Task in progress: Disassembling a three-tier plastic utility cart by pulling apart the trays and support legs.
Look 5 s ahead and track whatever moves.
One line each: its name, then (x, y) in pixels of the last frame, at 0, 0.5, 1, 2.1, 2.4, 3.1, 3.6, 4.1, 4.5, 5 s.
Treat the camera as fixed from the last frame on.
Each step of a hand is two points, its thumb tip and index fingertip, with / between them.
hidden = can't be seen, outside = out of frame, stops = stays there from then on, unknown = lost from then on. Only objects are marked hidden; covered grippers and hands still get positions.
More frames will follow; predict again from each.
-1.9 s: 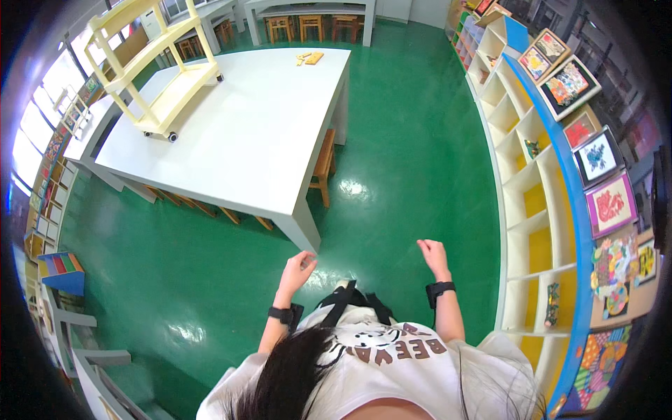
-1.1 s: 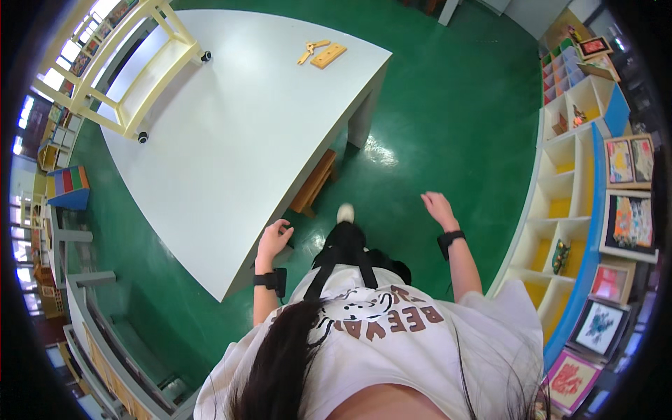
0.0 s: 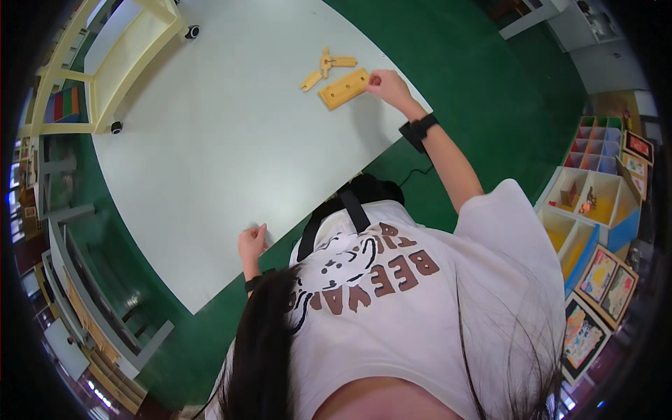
small flat wooden piece: (344, 62) (343, 63) (336, 75) (344, 79) stops
notched cross-shaped wooden piece: (326, 63) (326, 63) (326, 63) (343, 70) (344, 74) (349, 75) (338, 69) stops
left hand: (264, 225)/(263, 239) (264, 227)/(264, 242) (266, 227)/(265, 242) (267, 227)/(265, 242) (267, 226)/(265, 241) (265, 223)/(264, 237) (265, 225)/(265, 239) (266, 219)/(265, 230) (258, 214)/(255, 223) (340, 161)/(326, 161)
right hand: (366, 88)/(373, 86) (347, 67)/(346, 57) (342, 79)/(337, 70) (357, 71)/(353, 64) (358, 72)/(353, 65) (367, 73)/(365, 68) (349, 67)/(346, 60) (413, 98)/(417, 97) (445, 222)/(445, 226) (459, 238)/(455, 240)

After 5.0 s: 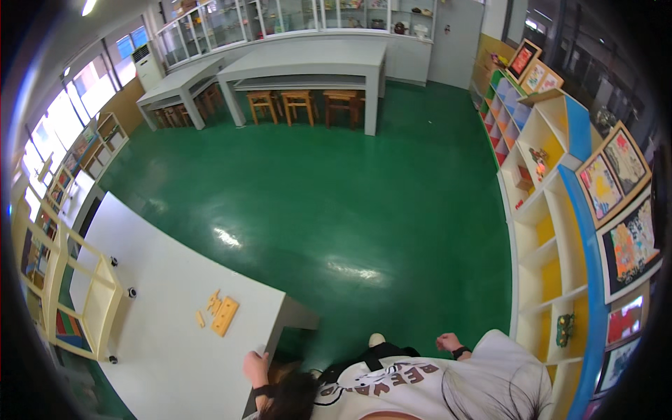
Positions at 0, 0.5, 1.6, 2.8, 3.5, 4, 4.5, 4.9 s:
left hand: (269, 357)/(259, 361) (254, 344)/(244, 340) (255, 318)/(248, 317) (304, 353)/(291, 357) (295, 333)/(304, 347) (295, 320)/(300, 332) stops
right hand: (436, 339)/(435, 343) (450, 334)/(449, 338) (439, 271)/(439, 281) (376, 182)/(386, 189) (295, 191)/(305, 189) (269, 216)/(278, 211) (256, 242)/(264, 236) (258, 237)/(266, 232)

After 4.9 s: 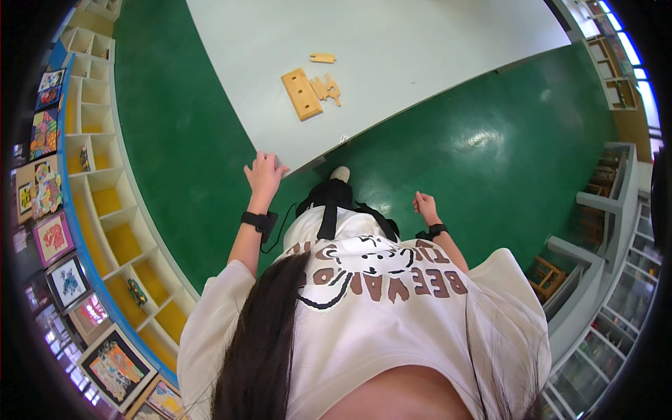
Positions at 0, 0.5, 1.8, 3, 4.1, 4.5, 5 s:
left hand: (286, 168)/(274, 168) (285, 175)/(273, 174) (262, 168)/(258, 176) (512, 80)/(508, 85) (481, 45)/(482, 54) (461, 55)/(464, 66) (467, 50)/(469, 57)
right hand: (416, 190)/(414, 202) (446, 217)/(442, 233) (486, 204)/(478, 215) (551, 157)/(547, 164) outside outside unknown

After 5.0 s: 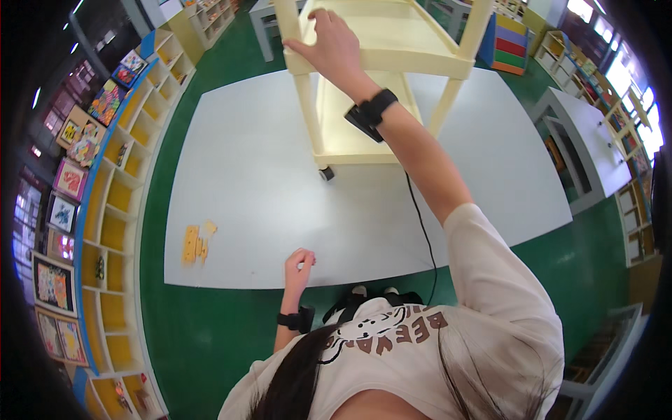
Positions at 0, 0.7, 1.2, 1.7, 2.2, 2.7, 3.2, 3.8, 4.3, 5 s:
cream three-tier plastic cart: (383, 58) (391, 45) (406, 37) (415, 56) (417, 83) (420, 85) (407, 85) (374, 121) (377, 122) (368, 154)
left hand: (310, 254)/(312, 262) (308, 287)/(310, 297) (320, 291)/(317, 295) (332, 284)/(328, 285) (325, 269)/(321, 271) (300, 270)/(297, 273) (274, 228)/(274, 206) (317, 246)/(327, 243) (333, 236)/(339, 234) (350, 262)/(357, 263)
right hand: (289, 41)/(314, 20) (295, 9)/outside (349, 9)/outside (503, 47)/(510, 43) (541, 78)/(544, 88) (556, 86)/(554, 96) (569, 28)/(570, 42) outside (449, 47)/(450, 34) (442, 122)/(439, 116)

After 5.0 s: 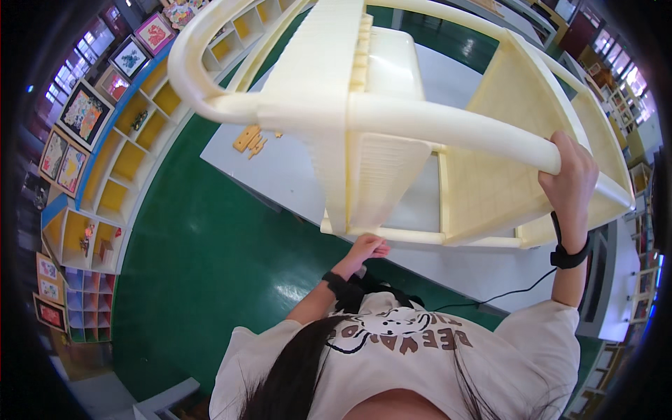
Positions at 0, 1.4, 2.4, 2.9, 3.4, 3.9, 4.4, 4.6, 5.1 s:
cream three-tier plastic cart: (467, 147) (471, 163) (495, 196) (493, 179) (500, 186) (479, 184) (470, 174) (465, 176) (467, 179)
left hand: (381, 238)/(385, 244) (330, 203)/(319, 199) (341, 185)/(309, 150) (326, 155)/(299, 130) (324, 145)/(299, 122) (330, 206)/(320, 185) (337, 221)/(329, 204) (334, 220)/(327, 205) (334, 213)/(327, 204)
right hand: (551, 157)/(555, 149) (474, 157)/(512, 128) (324, 124)/(364, 92) (307, 131)/(363, 90) (319, 118)/(362, 85) (341, 228)/(355, 209) (358, 241)/(374, 222) (351, 243)/(368, 226) (343, 237)/(352, 215)

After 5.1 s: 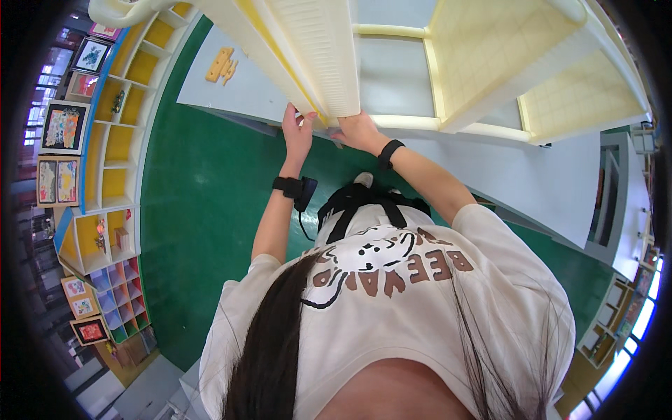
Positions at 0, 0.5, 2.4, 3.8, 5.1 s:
left hand: (314, 108)/(306, 101) (314, 110)/(305, 103) (307, 105)/(294, 103) (305, 94)/(296, 91) (337, 141)/(322, 124)
right hand: (333, 136)/(338, 111) (331, 130)/(337, 112) (377, 130)/(380, 127) (344, 131)/(371, 124) (363, 148)/(386, 138)

